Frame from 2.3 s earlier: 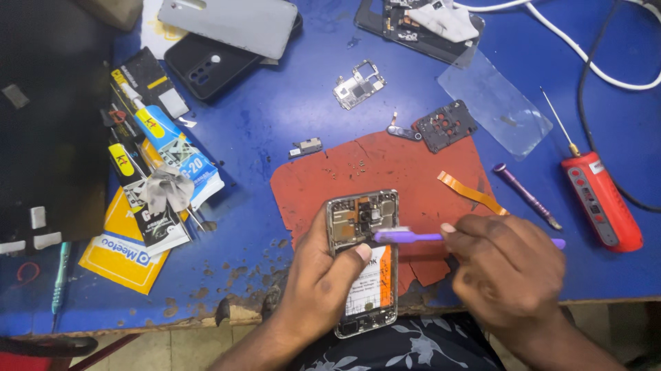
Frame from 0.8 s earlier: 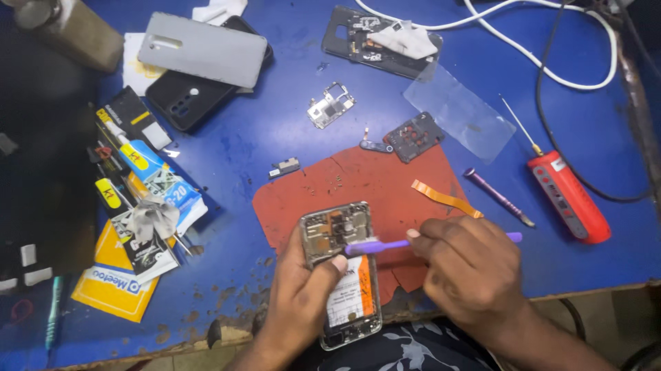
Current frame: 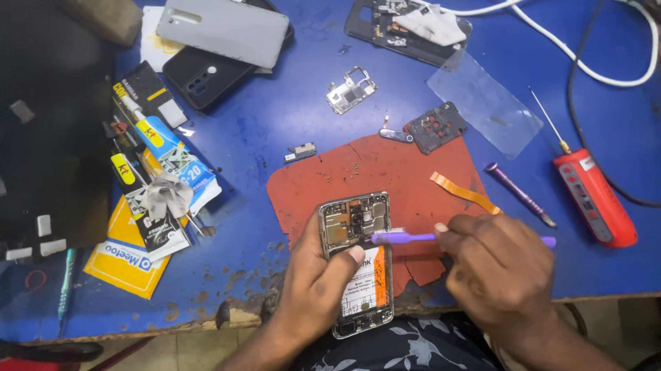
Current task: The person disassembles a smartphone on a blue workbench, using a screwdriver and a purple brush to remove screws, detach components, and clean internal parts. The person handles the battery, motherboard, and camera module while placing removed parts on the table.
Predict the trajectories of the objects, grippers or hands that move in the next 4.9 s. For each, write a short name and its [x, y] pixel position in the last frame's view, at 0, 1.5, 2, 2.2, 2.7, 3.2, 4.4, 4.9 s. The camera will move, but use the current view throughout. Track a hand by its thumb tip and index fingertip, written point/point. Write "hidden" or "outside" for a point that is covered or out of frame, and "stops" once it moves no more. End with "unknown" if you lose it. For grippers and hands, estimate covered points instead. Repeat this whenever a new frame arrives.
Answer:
opened smartphone: [357, 265] [354, 258] [357, 256] [359, 255] [359, 255] [369, 255] [367, 254] [362, 228]
purple toothbrush: [454, 239] [540, 166] [539, 165] [533, 164] [512, 169] [524, 188] stops
orange flex ribbon cable: [465, 194] [465, 194] [465, 194] [465, 194] [465, 194] [465, 194] [454, 184] [478, 208]
left hand: [350, 248]/[356, 215] [351, 244]/[351, 206] [360, 257]/[353, 210] [364, 262]/[354, 209] [367, 264]/[353, 207] [363, 256]/[380, 204] [368, 258]/[356, 219] [365, 241]/[353, 201]
right hand: [457, 248]/[441, 230] [550, 194]/[555, 174] [549, 191]/[552, 173] [547, 190]/[547, 172] [537, 188]/[535, 173] [525, 206]/[521, 198] [458, 199]/[466, 188] [487, 218]/[494, 201]

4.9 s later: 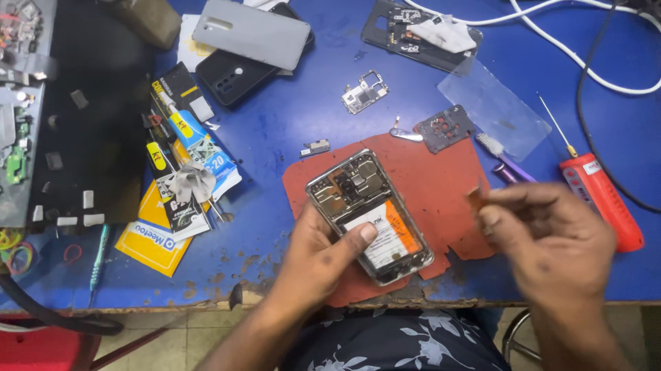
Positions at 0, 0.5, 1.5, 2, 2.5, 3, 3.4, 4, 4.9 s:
opened smartphone: [369, 216] [362, 216] [352, 215] [357, 216] [365, 223] [361, 226] stops
orange flex ribbon cable: [478, 203] [413, 250] [460, 235] [400, 233] [406, 247] [401, 250] [403, 250] [401, 249] [395, 243]
left hand: [371, 228]/[361, 192] [364, 231]/[360, 193] [364, 214]/[352, 194] [371, 223]/[354, 186] [384, 230]/[366, 191] [381, 222]/[364, 198] [383, 225]/[364, 199] [382, 219]/[367, 202] [376, 213]/[361, 191]
right hand: [486, 210]/[493, 194] [418, 234]/[426, 224] [439, 251]/[463, 255] [416, 250]/[412, 238] [417, 248]/[442, 246] [414, 249]/[440, 251] [416, 248]/[442, 253] [413, 251]/[441, 253] [410, 253]/[431, 252]

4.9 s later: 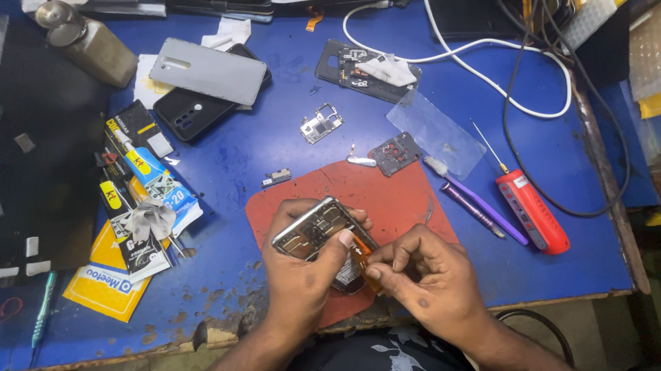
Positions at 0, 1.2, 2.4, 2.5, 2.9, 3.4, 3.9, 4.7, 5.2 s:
opened smartphone: [327, 243] [310, 229] [308, 236] [310, 237] [318, 241] [292, 251] [321, 259] [323, 261] [311, 247]
orange flex ribbon cable: [364, 261] [337, 230] [336, 237] [337, 237] [345, 248] [321, 256] [347, 269] [347, 271] [337, 252]
left hand: [343, 233]/[328, 213] [335, 230]/[331, 197] [331, 230]/[327, 209] [334, 233]/[332, 210] [317, 233]/[339, 211] [291, 234]/[309, 218] [328, 250]/[345, 234] [329, 255]/[347, 238] [290, 238]/[326, 212]
right hand: [378, 269]/[397, 267] [370, 282]/[378, 258] [362, 283]/[352, 270] [364, 284]/[354, 271] [383, 290]/[383, 278] [402, 266]/[404, 254] [373, 285]/[373, 268] [372, 284]/[372, 268] [375, 283]/[377, 264]

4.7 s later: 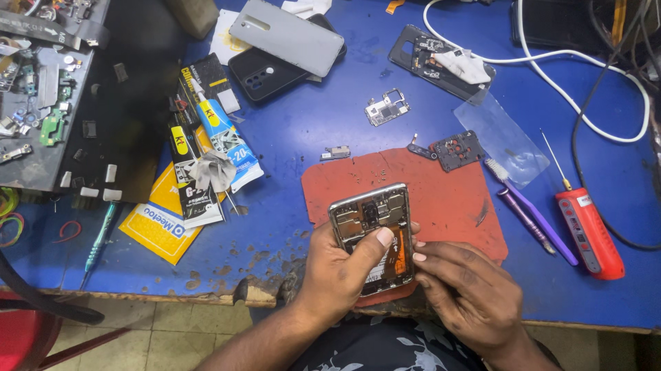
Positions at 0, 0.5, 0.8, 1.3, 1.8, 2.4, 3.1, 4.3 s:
opened smartphone: [374, 239] [368, 222] [361, 219] [443, 189] [453, 199] [469, 200] [404, 215] [419, 211]
orange flex ribbon cable: [398, 253] [394, 232] [387, 227] hidden hidden hidden hidden hidden
white charging cable bunch: hidden hidden hidden outside [58, 268] [69, 343] [106, 342] [118, 326]
left hand: [383, 234]/[401, 222] [352, 209]/[386, 192] [312, 200]/[372, 184] [296, 281]/[265, 228] [143, 295]/[126, 282] [220, 332]/[244, 327] [310, 305]/[310, 294] [331, 283]/[324, 282]
right hand: [416, 272]/[421, 255] [420, 270]/[426, 252] [395, 281]/[412, 241] [402, 213]/[404, 181] [422, 199]/[430, 173] [473, 204]/[469, 186] [401, 251]/[389, 225] [402, 246]/[403, 212]

